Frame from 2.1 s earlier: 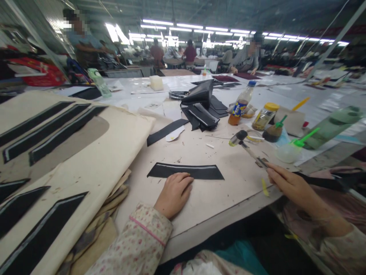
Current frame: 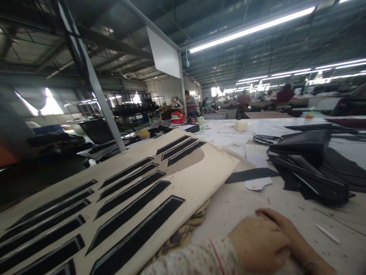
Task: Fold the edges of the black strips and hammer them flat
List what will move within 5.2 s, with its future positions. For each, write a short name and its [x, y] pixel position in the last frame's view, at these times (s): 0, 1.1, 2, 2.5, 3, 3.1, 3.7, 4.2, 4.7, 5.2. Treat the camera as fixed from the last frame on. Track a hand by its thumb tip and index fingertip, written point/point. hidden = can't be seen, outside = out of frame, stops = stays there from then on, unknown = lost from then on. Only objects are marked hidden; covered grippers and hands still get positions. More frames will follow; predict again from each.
black strip with glued edges: [187, 151] [186, 152] [192, 145] outside outside outside outside outside outside outside
left hand: [285, 252]/[283, 246] [174, 157]/[171, 159] [191, 142]/[189, 135] [285, 206]/[314, 199] [271, 248]/[285, 230] [274, 249]/[280, 226] [260, 238]/[264, 218] [256, 234]/[259, 214] [256, 233]/[263, 230] [258, 235]/[263, 237]
right hand: [261, 217]/[256, 214] [259, 212]/[255, 212] [259, 210]/[254, 211] [298, 211]/[292, 209] [294, 262]/[282, 234] [286, 266]/[276, 230] [286, 255]/[275, 228] [275, 244]/[268, 234] [274, 242]/[264, 231] [274, 244]/[263, 237]

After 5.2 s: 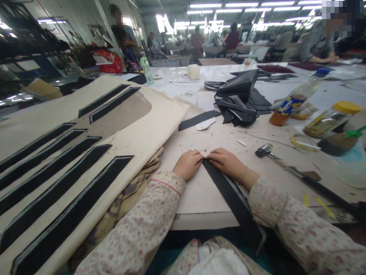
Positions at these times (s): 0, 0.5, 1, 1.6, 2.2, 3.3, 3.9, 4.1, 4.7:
black strip with glued edges: [233, 199] [233, 198] [234, 197] [236, 198] [237, 199] [218, 180] [217, 182] [217, 184] [219, 185]
left hand: [202, 160]/[205, 160] [194, 161]/[201, 159] [205, 162]/[211, 158] [208, 163]/[211, 163] [209, 160]/[209, 159] [191, 180]/[186, 179] [186, 171]/[190, 170] [186, 171]/[190, 170] [186, 172]/[190, 173]
right hand: [211, 162]/[205, 160] [213, 164]/[206, 162] [220, 155]/[214, 154] [217, 161]/[212, 161] [225, 165]/[221, 159] [208, 176]/[200, 163] [203, 175]/[192, 171] [202, 173]/[192, 171] [202, 175]/[193, 175]

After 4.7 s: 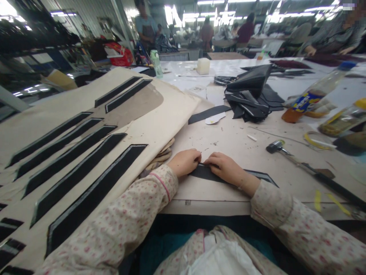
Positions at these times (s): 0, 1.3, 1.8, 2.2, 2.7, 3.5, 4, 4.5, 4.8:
black strip with glued edges: [229, 176] [219, 173] [220, 173] [222, 173] [224, 174] [230, 174] [232, 175] [228, 174] [217, 185]
left hand: [196, 162]/[200, 164] [197, 167]/[204, 162] [202, 171]/[205, 169] [210, 171]/[209, 172] [213, 170]/[220, 168] [224, 171]/[222, 173] [231, 176]/[235, 174] [213, 168]/[216, 167] [202, 190]/[207, 183]
right hand: [212, 166]/[203, 166] [218, 167]/[209, 163] [218, 170]/[211, 168] [224, 168]/[216, 163] [233, 170]/[223, 167] [248, 169]/[235, 164] [247, 174]/[236, 172] [251, 176]/[241, 163] [247, 166]/[241, 148]

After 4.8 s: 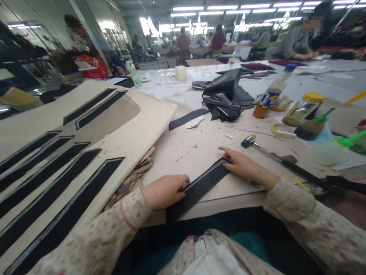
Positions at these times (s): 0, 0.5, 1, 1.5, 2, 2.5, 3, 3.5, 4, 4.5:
black strip with glued edges: [200, 187] [192, 197] stops
left hand: [184, 195]/[190, 187] [201, 157]/[203, 149] [198, 157]/[202, 144] [200, 156]/[202, 151] [201, 157]/[207, 152] [200, 157]/[205, 153] [200, 158]/[204, 155] [200, 157]/[206, 155] [201, 157]/[205, 156] [201, 158]/[205, 158]
right hand: [226, 164]/[219, 148] [205, 158]/[199, 143] [210, 156]/[206, 152] [209, 156]/[207, 154] [210, 155]/[206, 152] [212, 156]/[207, 155] [211, 156]/[206, 155] [213, 154]/[208, 152] [214, 155]/[208, 156] [216, 156]/[211, 158]

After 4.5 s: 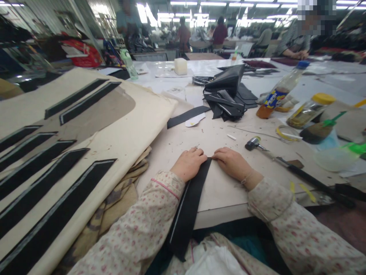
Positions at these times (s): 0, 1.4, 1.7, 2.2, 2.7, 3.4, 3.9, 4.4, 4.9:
black strip with glued edges: [190, 203] [189, 205] [188, 206] [187, 206] [194, 190] [213, 158] [214, 159] stops
left hand: [202, 161]/[206, 161] [199, 162]/[201, 158] [200, 161]/[198, 161] [195, 164]/[193, 154] [195, 176]/[199, 161] [237, 179]/[239, 179] [241, 181]/[245, 176] [228, 161]/[231, 161] [227, 162]/[231, 162]
right hand: [218, 159]/[213, 160] [206, 161]/[201, 160] [203, 164]/[203, 163] [203, 162]/[205, 162] [223, 165]/[222, 163] [243, 177]/[252, 178] [247, 167]/[245, 171] [248, 169]/[243, 169] [250, 168]/[245, 167]

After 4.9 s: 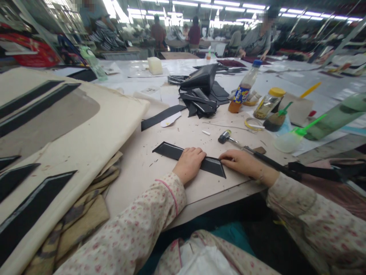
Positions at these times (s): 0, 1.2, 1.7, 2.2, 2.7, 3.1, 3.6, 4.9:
small mallet hammer: [245, 148] [245, 148] [245, 148] [245, 148] [243, 147] [237, 139] [196, 137] [184, 127]
black strip with glued edges: [192, 158] [191, 157] [193, 160] [193, 159] [187, 156] [174, 147] [184, 152] [188, 154]
left hand: [202, 159]/[206, 157] [209, 167]/[214, 164] [196, 159]/[195, 160] [190, 158]/[190, 157] [177, 151]/[175, 145] [170, 150]/[168, 144] [161, 147]/[160, 142] [181, 159]/[184, 156]
right hand: [222, 161]/[219, 160] [227, 168]/[221, 171] [227, 168]/[221, 169] [221, 166]/[215, 166] [247, 150]/[243, 144] [236, 145]/[237, 140] [197, 142]/[195, 141] [184, 134]/[184, 133]

